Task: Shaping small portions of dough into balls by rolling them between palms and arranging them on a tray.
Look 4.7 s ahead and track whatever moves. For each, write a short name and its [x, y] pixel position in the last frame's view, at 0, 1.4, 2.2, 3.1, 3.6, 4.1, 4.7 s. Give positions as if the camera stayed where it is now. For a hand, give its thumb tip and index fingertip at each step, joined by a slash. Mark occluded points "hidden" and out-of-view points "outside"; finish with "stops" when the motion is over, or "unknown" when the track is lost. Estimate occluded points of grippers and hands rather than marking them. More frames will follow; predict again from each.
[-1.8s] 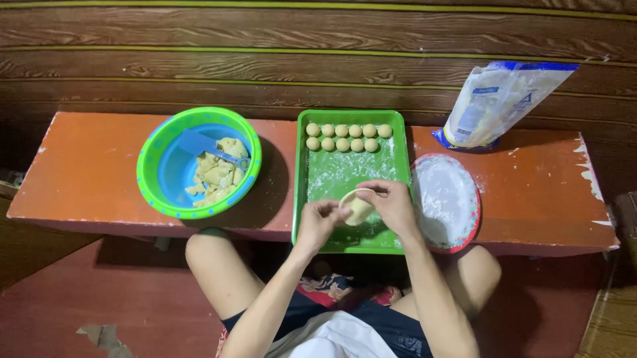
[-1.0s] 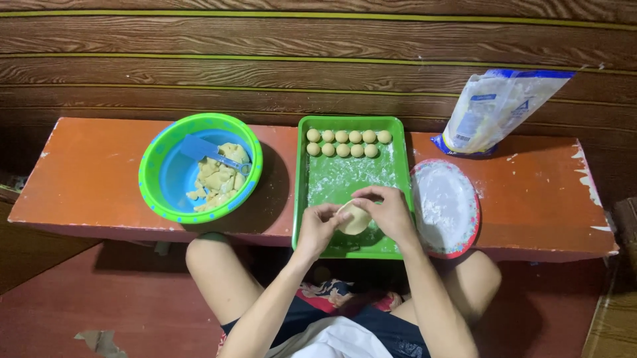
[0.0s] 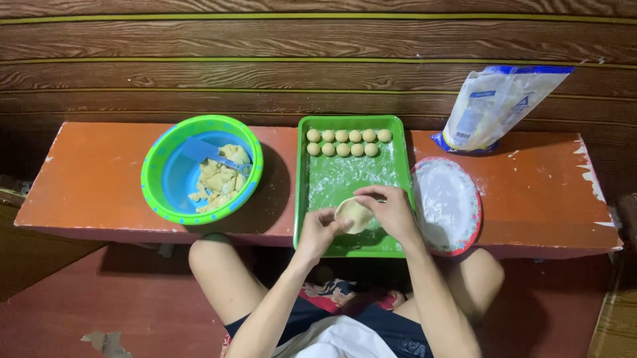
right hand: [358, 201]/[357, 194] [354, 214]/[352, 204] [348, 217]/[349, 207] [358, 209]/[357, 200] [362, 208]/[358, 198] [359, 212]/[359, 202] [359, 203]/[358, 194]

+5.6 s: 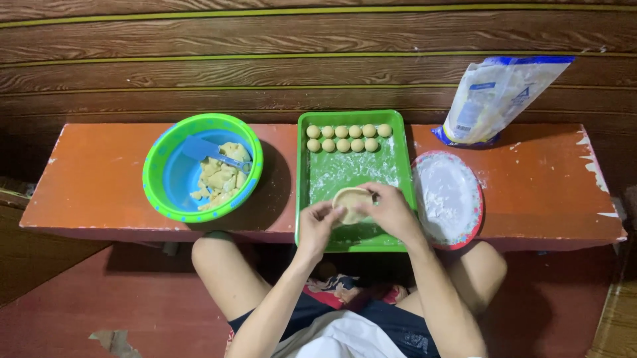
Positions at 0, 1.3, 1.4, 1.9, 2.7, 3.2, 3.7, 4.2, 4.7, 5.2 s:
left hand: [346, 208]/[344, 205] [345, 205]/[344, 202] [355, 220]/[352, 216] [353, 221]/[350, 219] [349, 214]/[347, 209] [348, 210]/[346, 208] [347, 209]/[347, 206] [349, 209]/[345, 203] [343, 209]/[343, 206] [342, 205]/[341, 200]
right hand: [356, 207]/[353, 193] [356, 214]/[355, 208] [359, 204]/[357, 197] [359, 205]/[352, 199] [360, 208]/[355, 201] [359, 209]/[355, 203] [361, 212]/[358, 204] [359, 209]/[357, 200] [361, 201]/[362, 197] [352, 211]/[355, 198]

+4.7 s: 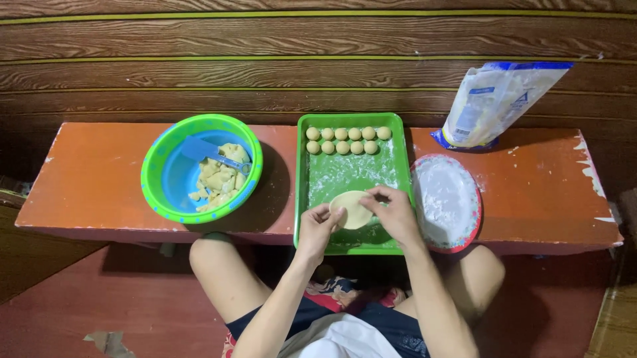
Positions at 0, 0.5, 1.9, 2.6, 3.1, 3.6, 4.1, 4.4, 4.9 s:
left hand: [342, 210]/[342, 207] [341, 205]/[340, 201] [336, 211]/[325, 193] [349, 214]/[345, 205] [348, 215]/[345, 205] [341, 211]/[341, 207] [348, 216]/[346, 211] [352, 222]/[347, 211] [347, 213]/[347, 210]
right hand: [360, 202]/[361, 198] [351, 212]/[354, 198] [362, 206]/[358, 202] [355, 215]/[355, 200] [357, 209]/[355, 201] [360, 210]/[356, 203] [358, 208]/[351, 204] stops

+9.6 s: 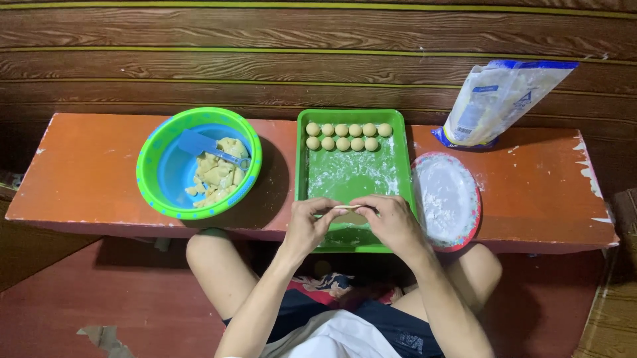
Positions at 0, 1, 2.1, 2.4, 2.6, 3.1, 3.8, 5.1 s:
left hand: [345, 212]/[345, 206] [341, 207]/[342, 206] [343, 211]/[345, 210] [344, 210]/[346, 207] [344, 210]/[348, 209] [332, 196]/[333, 189] [343, 209]/[341, 201] [342, 205]/[341, 202]
right hand: [361, 208]/[352, 204] [357, 209]/[350, 205] [360, 209]/[353, 190] [357, 210]/[347, 189] [354, 213]/[346, 191] [353, 211]/[351, 207] [355, 204]/[356, 203] [357, 206]/[358, 198]

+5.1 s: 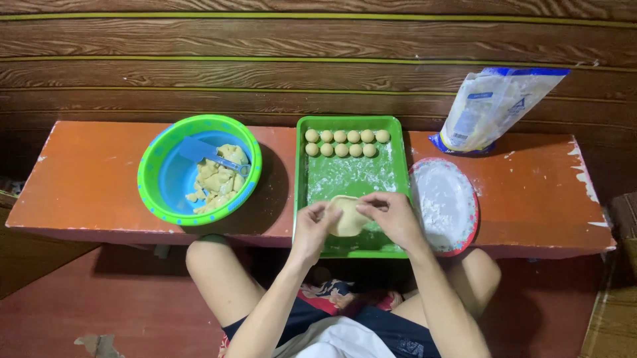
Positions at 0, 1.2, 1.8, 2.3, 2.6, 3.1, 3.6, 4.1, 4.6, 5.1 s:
left hand: [342, 208]/[341, 205] [346, 219]/[343, 211] [354, 221]/[350, 215] [357, 226]/[355, 217] [360, 228]/[354, 219] [354, 227]/[350, 218] [351, 216]/[349, 212] [357, 229]/[352, 222] [350, 215]/[351, 215] [347, 219]/[343, 214]
right hand: [357, 210]/[358, 202] [358, 211]/[357, 202] [358, 209]/[356, 199] [357, 205]/[356, 198] [357, 207]/[356, 198] [357, 204]/[358, 197] [357, 204]/[356, 197] [357, 208]/[356, 203] [353, 216]/[353, 204] [358, 222]/[359, 218]

